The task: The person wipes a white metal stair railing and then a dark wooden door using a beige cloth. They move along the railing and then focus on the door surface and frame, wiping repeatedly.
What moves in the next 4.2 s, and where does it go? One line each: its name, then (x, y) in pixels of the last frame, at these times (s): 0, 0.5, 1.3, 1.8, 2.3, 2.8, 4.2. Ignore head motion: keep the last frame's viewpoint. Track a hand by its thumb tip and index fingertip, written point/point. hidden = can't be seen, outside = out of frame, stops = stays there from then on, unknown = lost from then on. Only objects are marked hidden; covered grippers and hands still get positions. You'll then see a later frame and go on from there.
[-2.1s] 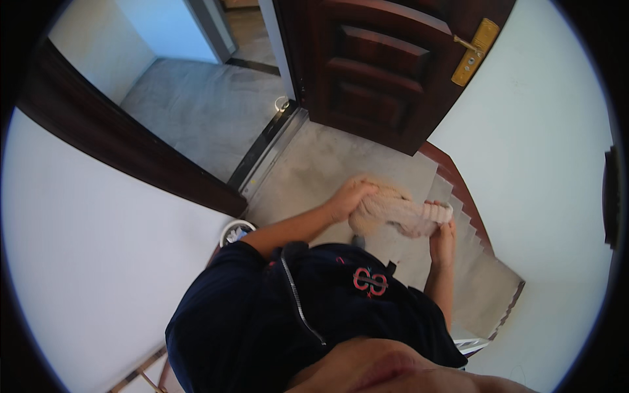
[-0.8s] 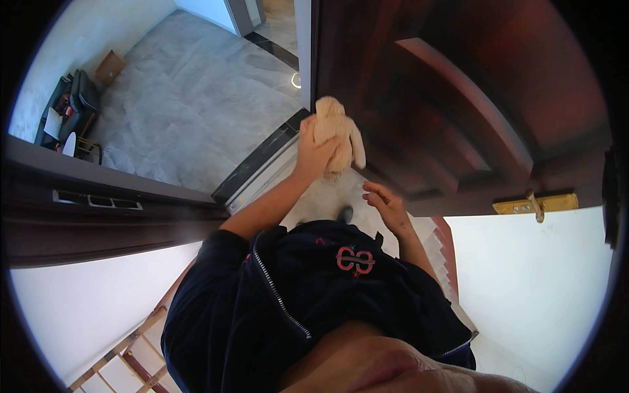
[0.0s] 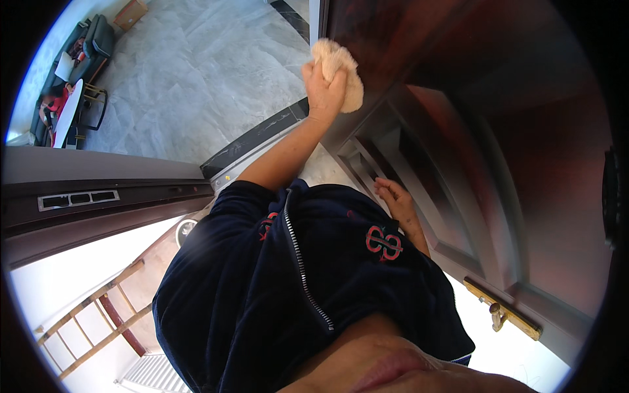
beige cloth towel: (339, 74) (347, 78) (404, 51) (412, 93) (434, 73) (436, 73) (455, 48)
left hand: (345, 71)/(332, 58) (355, 72)/(338, 57) (424, 92)/(444, 73) (416, 119)/(428, 87) (443, 96)/(459, 49) (434, 94)/(461, 49) (462, 52)/(496, 18)
right hand: (379, 188)/(376, 180) (371, 166)/(367, 156) (381, 160)/(380, 131) (384, 155)/(396, 119) (384, 128)/(398, 86) (385, 126)/(392, 92) (393, 133)/(405, 93)

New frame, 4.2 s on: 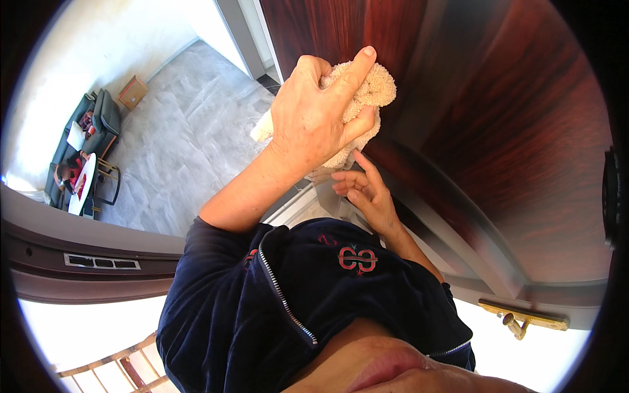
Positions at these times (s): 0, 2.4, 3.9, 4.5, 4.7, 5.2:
beige cloth towel: (352, 106) hidden (384, 202) (425, 225) (425, 224) (444, 221)
right hand: (347, 192)/(353, 152) (355, 202)/(348, 188) (426, 232)/(420, 219) (452, 231)/(468, 224) (446, 228)/(468, 221) (467, 222)/(486, 213)

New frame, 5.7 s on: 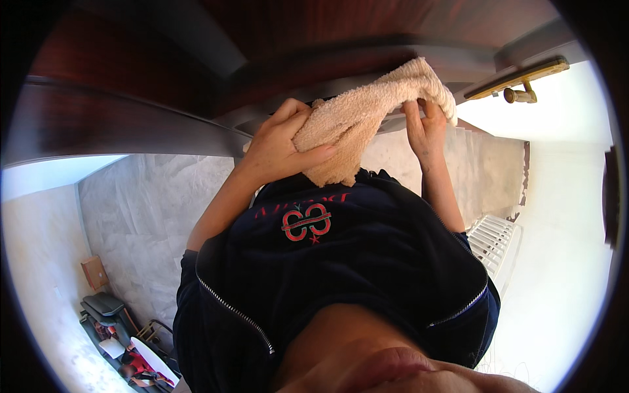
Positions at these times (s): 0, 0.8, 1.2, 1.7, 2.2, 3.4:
beige cloth towel: (362, 113) (338, 118) (310, 129) (267, 129) (251, 122) (262, 78)
left hand: (326, 152)/(312, 120) (312, 156)/(295, 128) (303, 157)/(288, 130) (275, 159)/(258, 143) (263, 160)/(245, 144) (273, 162)/(265, 110)
right hand: (402, 98)/(404, 90) (358, 104)/(359, 86) (308, 123)/(303, 90) (268, 129)/(258, 104) (255, 126)/(246, 104) (255, 76)/(252, 70)

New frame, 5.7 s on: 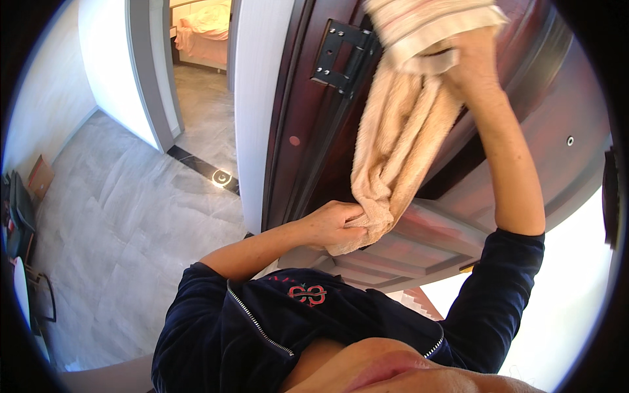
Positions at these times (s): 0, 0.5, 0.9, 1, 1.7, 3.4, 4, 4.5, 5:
beige cloth towel: (408, 118) (411, 154) (402, 213) (401, 212) (437, 182) (524, 166) (531, 212) (547, 201) (524, 226)
left hand: (362, 231)/(367, 216) (346, 226)/(345, 218) (339, 244)/(335, 236) (341, 245)/(336, 238) (368, 239)/(359, 232) (456, 197)/(457, 194) (460, 235)/(471, 226) (487, 249)/(505, 234) (455, 273)/(454, 274)
right hand: (443, 17)/(444, 2) (453, 42)/(453, 39) (428, 172)/(426, 175) (450, 180)/(449, 186) (464, 140)/(472, 124) unknown

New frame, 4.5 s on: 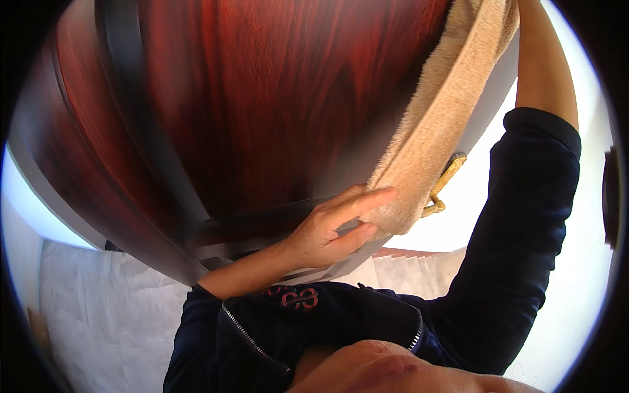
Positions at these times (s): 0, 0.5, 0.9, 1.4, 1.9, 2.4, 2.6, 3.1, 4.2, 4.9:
beige cloth towel: (447, 103) (431, 158) (392, 200) (367, 230) (392, 214) (395, 221) (356, 226) (238, 223) (176, 243) (176, 248)
left hand: (368, 230)/(387, 196) (359, 262)/(363, 259) (336, 276)/(332, 275) (326, 273)/(321, 273) (323, 268)/(325, 269) (324, 262)/(327, 263) (308, 247)/(307, 234) (257, 231)/(215, 202) (172, 231)/(145, 222) (166, 242)/(145, 223)

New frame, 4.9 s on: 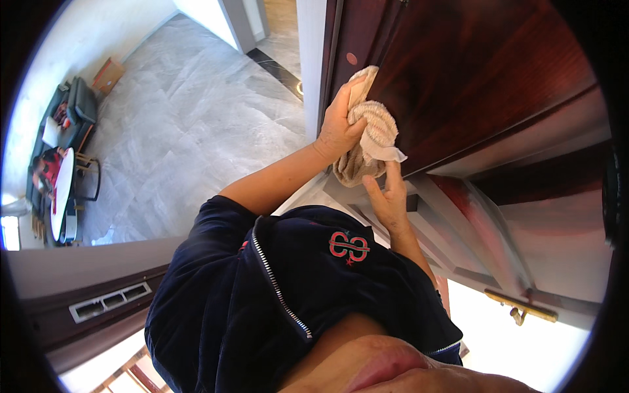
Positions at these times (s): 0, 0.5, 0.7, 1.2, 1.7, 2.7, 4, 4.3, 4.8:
beige cloth towel: (369, 130) (368, 124) (352, 143) (343, 37) (351, 41) outside outside outside hidden
left hand: (364, 115)/(360, 78) (375, 131)/(378, 87) (351, 139)/(359, 112) (354, 37)/(364, 14) (367, 48)/(378, 22) outside outside outside outside
right hand: (365, 177)/(376, 148) (352, 176)/(373, 149) (343, 182)/(356, 159) (332, 174)/(324, 151) (335, 171)/(325, 156) (351, 43)/(412, 26) unknown

